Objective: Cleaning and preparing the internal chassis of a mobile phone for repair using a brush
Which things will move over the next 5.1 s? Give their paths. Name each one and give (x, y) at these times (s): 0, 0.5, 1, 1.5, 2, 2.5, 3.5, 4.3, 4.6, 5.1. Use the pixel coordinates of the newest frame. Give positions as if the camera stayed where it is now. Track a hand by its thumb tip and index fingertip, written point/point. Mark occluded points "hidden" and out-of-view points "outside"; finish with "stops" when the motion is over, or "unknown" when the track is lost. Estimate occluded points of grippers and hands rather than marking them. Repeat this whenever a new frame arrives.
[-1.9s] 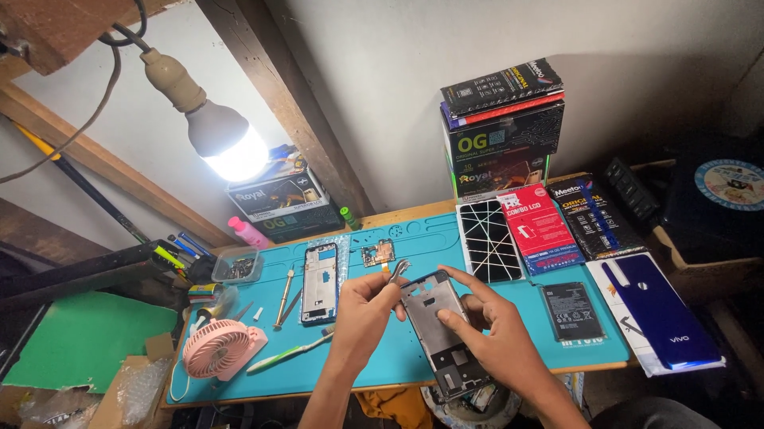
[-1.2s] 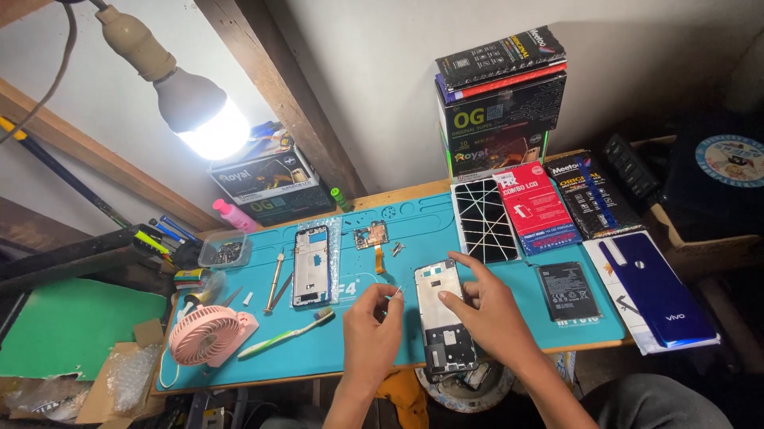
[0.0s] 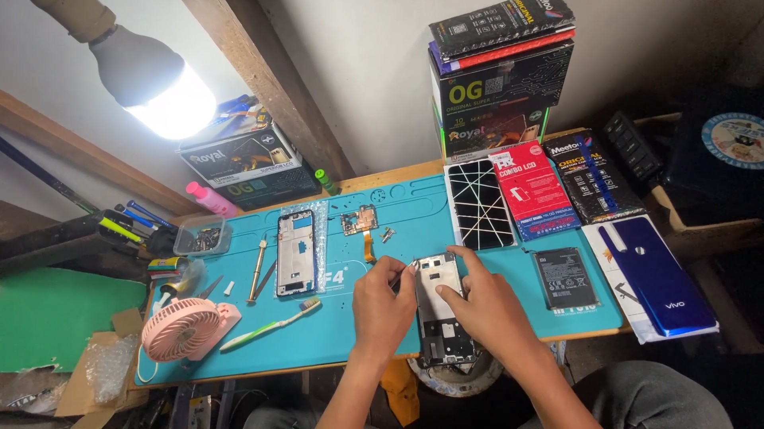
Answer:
curved metal tweezers: (398, 281) (405, 280) (402, 281) (394, 284) (388, 292) stops
left hand: (410, 268)/(409, 279) (421, 265)/(417, 278) (415, 268)/(415, 273) (409, 270)/(412, 282) (397, 278)/(399, 288) stops

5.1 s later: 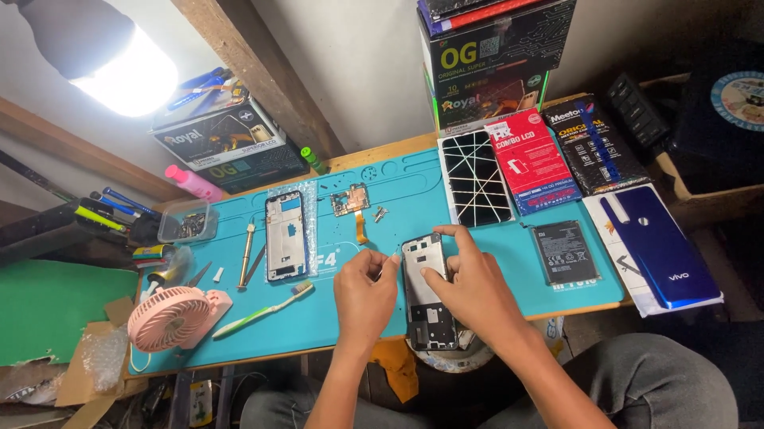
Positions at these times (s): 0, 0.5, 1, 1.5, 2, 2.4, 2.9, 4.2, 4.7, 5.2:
curved metal tweezers: (377, 274) (377, 269) (378, 268) (376, 278) (378, 276) (377, 277) (377, 275) (379, 269) (375, 285) (377, 296)
left hand: (391, 262)/(394, 274) (389, 258)/(394, 271) (390, 255)/(394, 269) (390, 263)/(393, 276) (395, 257)/(392, 278) (391, 263)/(393, 275) (391, 262)/(392, 274) (394, 255)/(395, 265) (387, 272)/(391, 283) (394, 281)/(388, 302)

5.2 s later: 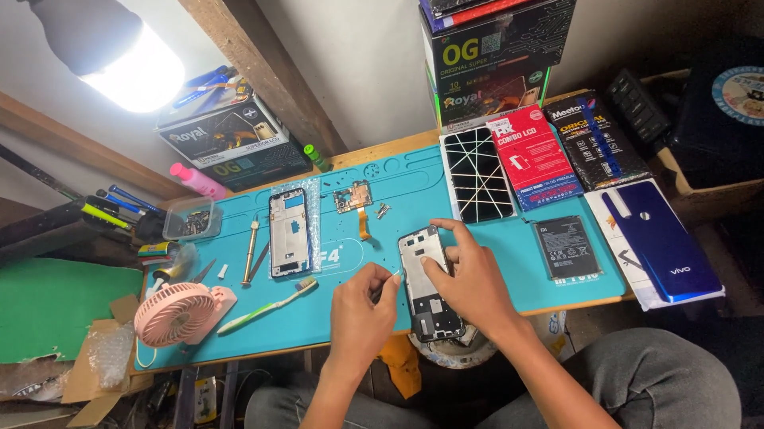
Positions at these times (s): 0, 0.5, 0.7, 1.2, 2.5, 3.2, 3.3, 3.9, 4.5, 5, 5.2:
silver and black phone chassis: (430, 285) (430, 285) (430, 287) (430, 284) (430, 284) (430, 281) (427, 282) (425, 287) (433, 281) (449, 290) (456, 297)
curved metal tweezers: (380, 291) (383, 324) (383, 299) (376, 309) (382, 320) (357, 319) (332, 315) (316, 296) stops
green and white toothbrush: (269, 307) (269, 307) (269, 307) (269, 307) (269, 307) (269, 307) (269, 307) (268, 311) (362, 312) (370, 312) (382, 320)
left hand: (397, 276)/(391, 296) (401, 310)/(395, 331) (399, 286)/(393, 304) (396, 298)/(394, 311) (400, 307)/(389, 327) (365, 315)/(368, 315) (340, 318)/(343, 305) (264, 315)/(263, 303) (353, 326)/(364, 309) (368, 324)/(374, 304) (376, 332)/(388, 315)
right hand: (428, 260)/(427, 225) (427, 261)/(429, 224) (426, 261)/(429, 225) (426, 260)/(431, 223) (424, 259)/(431, 221) (425, 255)/(434, 220) (422, 255)/(433, 219) (416, 259)/(437, 232) (420, 249)/(423, 232) (411, 267)/(398, 220) (418, 271)/(405, 226)

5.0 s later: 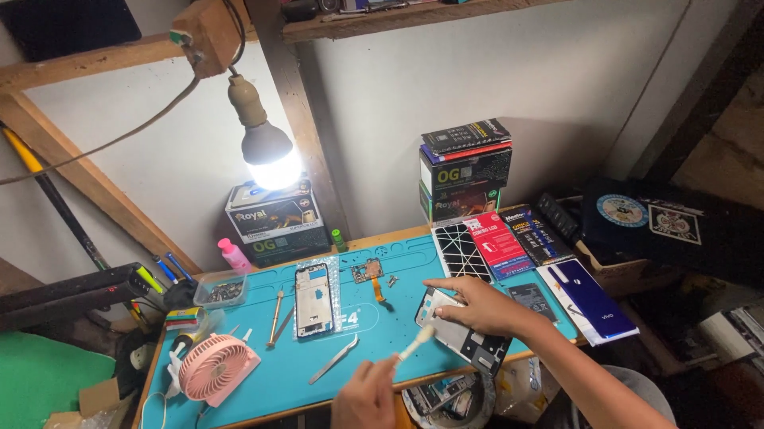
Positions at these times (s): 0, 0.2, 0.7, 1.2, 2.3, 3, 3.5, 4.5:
silver and black phone chassis: (463, 330) (469, 334) (468, 332) (470, 335) (445, 330) (438, 331) stops
curved metal tweezers: (334, 360) (334, 360) (334, 360) (334, 360) (334, 360) (334, 360) (304, 369) (392, 343)
green and white toothbrush: (395, 361) (407, 365) (419, 373) (396, 354) (295, 359) (305, 373) (303, 370) (291, 372)
left hand: (395, 371)/(398, 354) (405, 374)/(411, 361) (412, 381)/(419, 366) (390, 367)/(397, 348) (292, 366)/(294, 355) (337, 357)/(337, 353) (310, 374)/(305, 366) (404, 332)/(406, 343)
right hand: (435, 311)/(419, 280) (441, 313)/(425, 283) (438, 308)/(422, 279) (439, 311)/(423, 280) (440, 303)/(450, 278) (436, 306)/(442, 275) (437, 308)/(445, 274) (436, 311)/(437, 283)

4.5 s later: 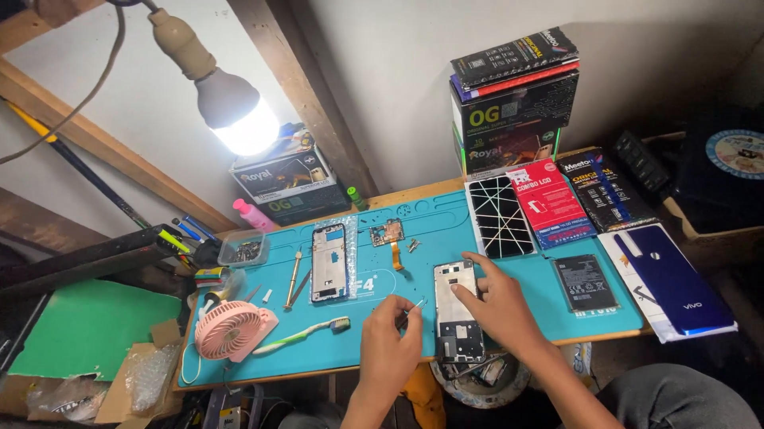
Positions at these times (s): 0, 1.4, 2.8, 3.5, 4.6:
curved metal tweezers: (403, 317) (411, 296) stops
left hand: (416, 308)/(418, 318) (428, 283)/(426, 295) stops

